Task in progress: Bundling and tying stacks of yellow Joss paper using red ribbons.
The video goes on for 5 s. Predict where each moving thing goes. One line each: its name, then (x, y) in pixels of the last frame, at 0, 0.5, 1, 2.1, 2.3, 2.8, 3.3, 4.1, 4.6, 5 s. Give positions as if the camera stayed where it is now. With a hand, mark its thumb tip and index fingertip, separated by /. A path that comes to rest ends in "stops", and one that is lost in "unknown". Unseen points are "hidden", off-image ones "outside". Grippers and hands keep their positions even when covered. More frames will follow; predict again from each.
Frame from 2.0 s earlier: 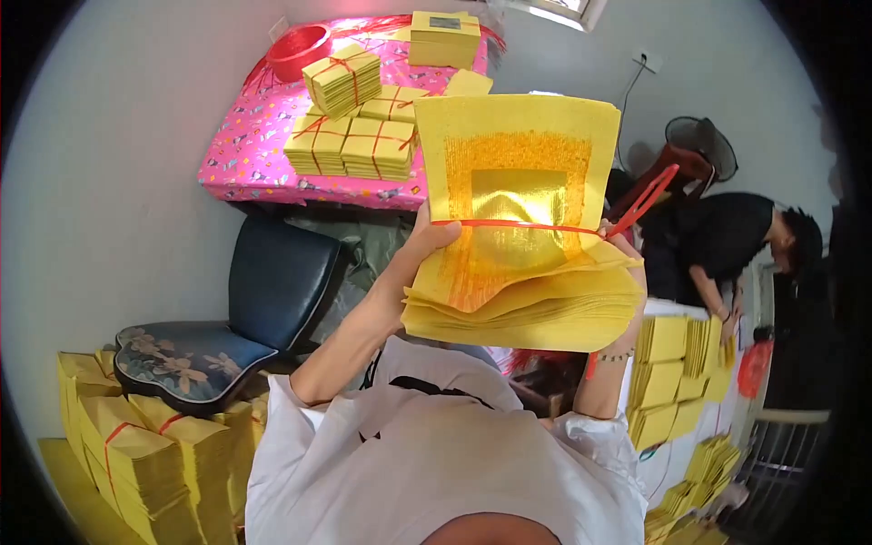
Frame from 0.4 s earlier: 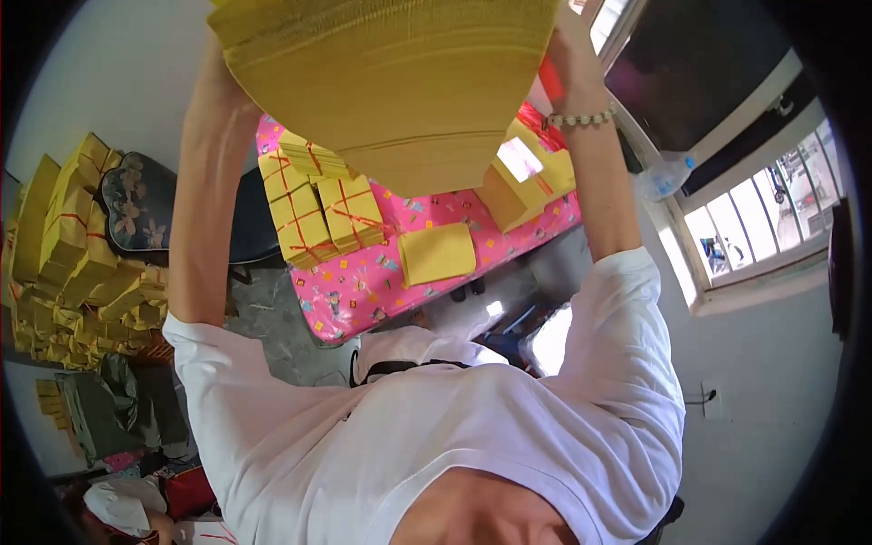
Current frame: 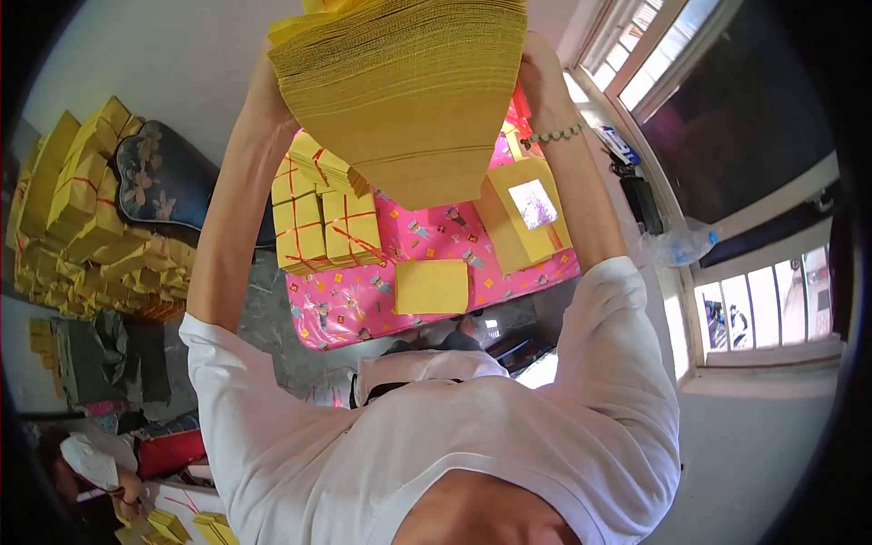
thick flat-topped stack of gold-foil joss paper: (422, 170) (446, 148) (428, 147) (445, 145) stops
long red ribbon: hidden (479, 42) (472, 45) (428, 54) (432, 55) (448, 50) (443, 73) (452, 60) (520, 34) (546, 26)
left hand: (302, 27)/(330, 27) (362, 51)/(370, 51) (375, 64)/(374, 67) (407, 57)/(389, 41) (438, 68)/(409, 41) (448, 75)/(431, 49) stops
right hand: (505, 25)/(479, 24) (469, 47)/(453, 36) (456, 60)/(442, 59) (433, 54)/(426, 52) (443, 46)/(431, 54) (463, 38)/(454, 52) (464, 71)/(453, 77) (463, 52)/(461, 52) (568, 12)/(563, 13) (590, 0)/(584, 1)

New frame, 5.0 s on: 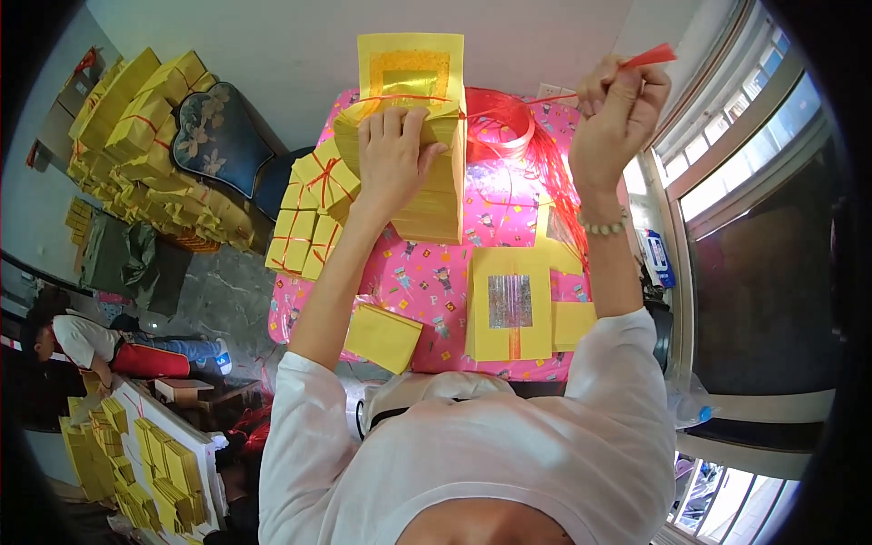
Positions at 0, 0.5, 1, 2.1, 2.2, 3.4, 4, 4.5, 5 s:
thick stack of gold-foil joss paper with curled sheets: (406, 123) (402, 121) (407, 118) (407, 120) (402, 121) (409, 118) (397, 139) stops
long red ribbon: (545, 99) (463, 144) (464, 114) (467, 110) (462, 112) (588, 183) (652, 160) (584, 171) (619, 151)
left hand: (438, 142)/(421, 111) (436, 141)/(418, 110) (438, 143)/(422, 110) (440, 145)/(423, 112) (438, 145)/(421, 113) (434, 131)/(415, 92) (559, 222)/(542, 164) (573, 168)/(578, 180) (578, 258)/(584, 219)
right hand: (623, 66)/(615, 66) (467, 147)/(467, 147) (468, 119)/(474, 118) (465, 123)/(471, 121) (462, 126)/(469, 123) (710, 151)/(708, 152) (768, 121)/(773, 123) (596, 177)/(591, 162) (665, 141)/(649, 139)

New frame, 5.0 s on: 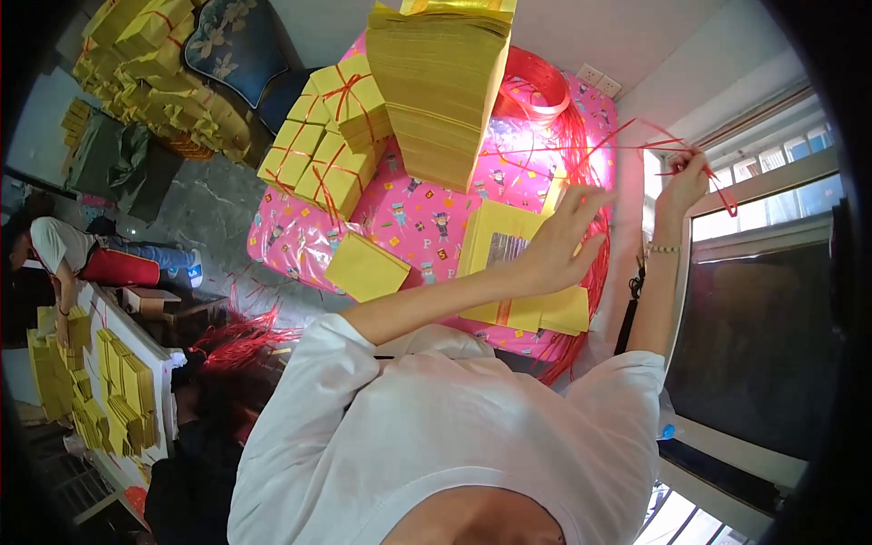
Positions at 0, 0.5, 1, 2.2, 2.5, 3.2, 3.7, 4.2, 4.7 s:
long red ribbon: (654, 146) (714, 145) (612, 187) hidden hidden hidden hidden hidden hidden
left hand: (597, 235)/(614, 197) (486, 278)/(500, 262) (414, 291)/(418, 269) (369, 274)/(373, 263) (370, 275)/(371, 260) (381, 134)/(373, 113) (383, 126)/(385, 99) stops
right hand: (701, 153)/(686, 145) (790, 176)/(781, 166) (629, 190)/(634, 165) (486, 249)/(481, 238) (485, 240)/(480, 229) (486, 156)/(499, 133) (470, 131)/(492, 104) (479, 130)/(493, 106) (479, 130)/(491, 110)

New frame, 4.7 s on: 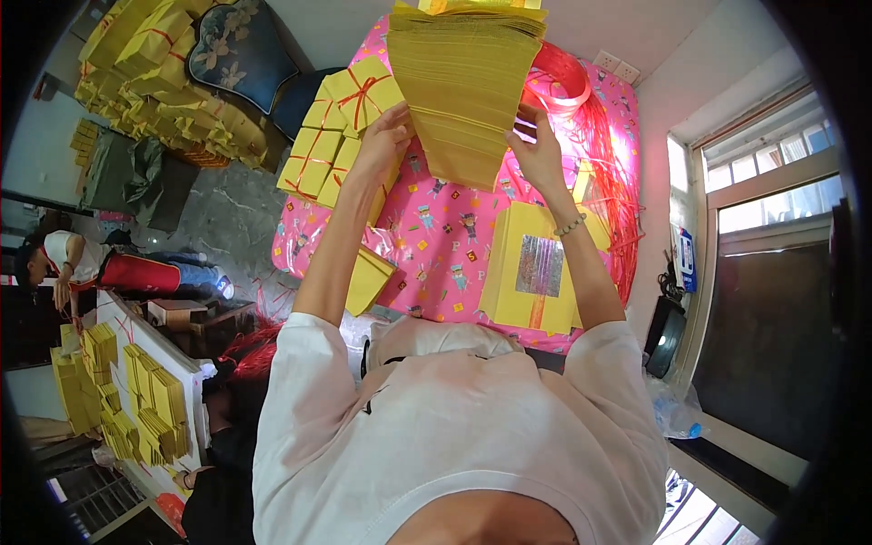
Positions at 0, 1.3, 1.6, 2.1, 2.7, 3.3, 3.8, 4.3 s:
thick stack of gold-foil joss paper with curled sheets: (463, 61) (463, 61) (480, 59) stops
left hand: (406, 129)/(411, 102) (420, 118)/(419, 94) (420, 112)/(417, 93) (427, 111)/(426, 87) (444, 109)/(424, 93) stops

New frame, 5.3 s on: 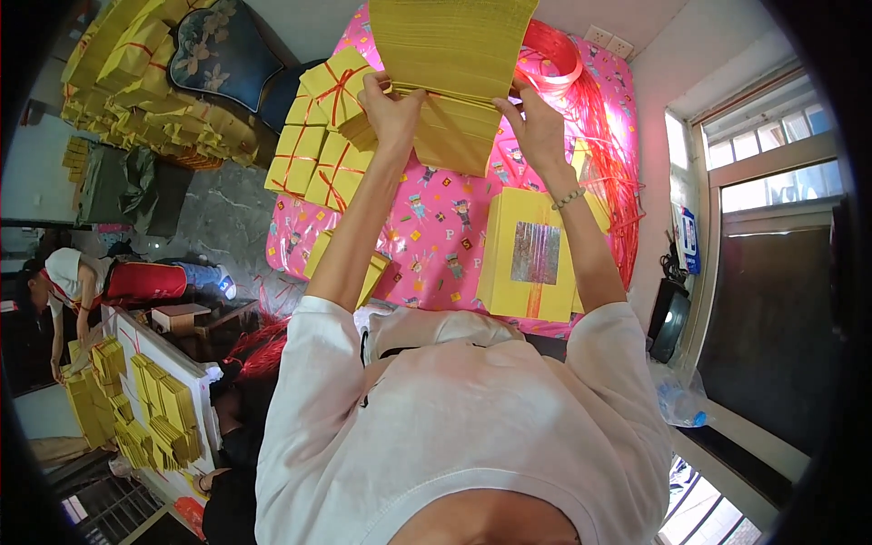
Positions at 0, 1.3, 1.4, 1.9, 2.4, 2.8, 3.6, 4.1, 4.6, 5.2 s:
thick stack of gold-foil joss paper with curled sheets: (450, 38) (471, 8) (472, 11) (462, 22) (472, 35) (433, 148) (431, 258) (424, 264) (432, 259) (440, 233)
left hand: (422, 90)/(391, 78) (384, 13)/(419, 42) (384, 9)/(422, 36) outside/(429, 24) (379, 14)/(412, 25) unknown
right hand: (497, 103)/(512, 83) (532, 61)/(511, 72) (557, 49)/(515, 71) (541, 11)/(501, 51) (564, 23)/(522, 38) (507, 215)/(521, 162) (469, 284)/(464, 271) (464, 288)/(463, 272) (477, 289)/(458, 290) (488, 291)/(469, 297)

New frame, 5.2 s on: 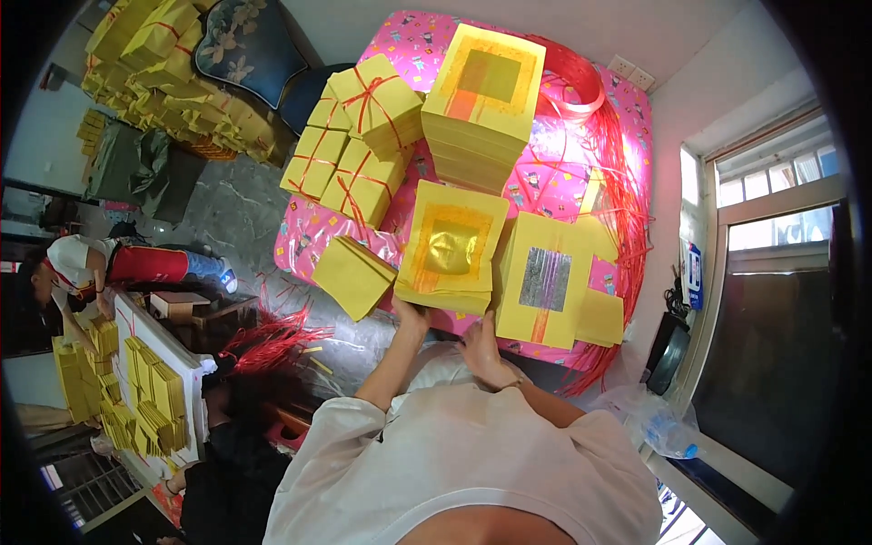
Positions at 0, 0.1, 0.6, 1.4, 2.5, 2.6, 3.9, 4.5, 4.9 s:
ribbon-tied bundle of folded yellow paper: (376, 104) (376, 104) (376, 104) (373, 102) (492, 61) (491, 64) (514, 102) stops
left hand: (395, 280)/(408, 268) (396, 281)/(410, 270) (401, 285)/(414, 282) (397, 297)/(398, 287) (415, 304)/(392, 279) (415, 305)/(391, 279) (407, 296)/(410, 275) (411, 293)/(410, 274) (420, 294)/(412, 270)
right hand: (493, 311)/(473, 316) (487, 314)/(461, 329) (453, 214)/(445, 205) (370, 90)/(386, 93) (514, 11)/(524, 13) (512, 13)/(523, 15) (455, 292)/(464, 285) (458, 282)/(467, 283) (458, 280)/(467, 278)

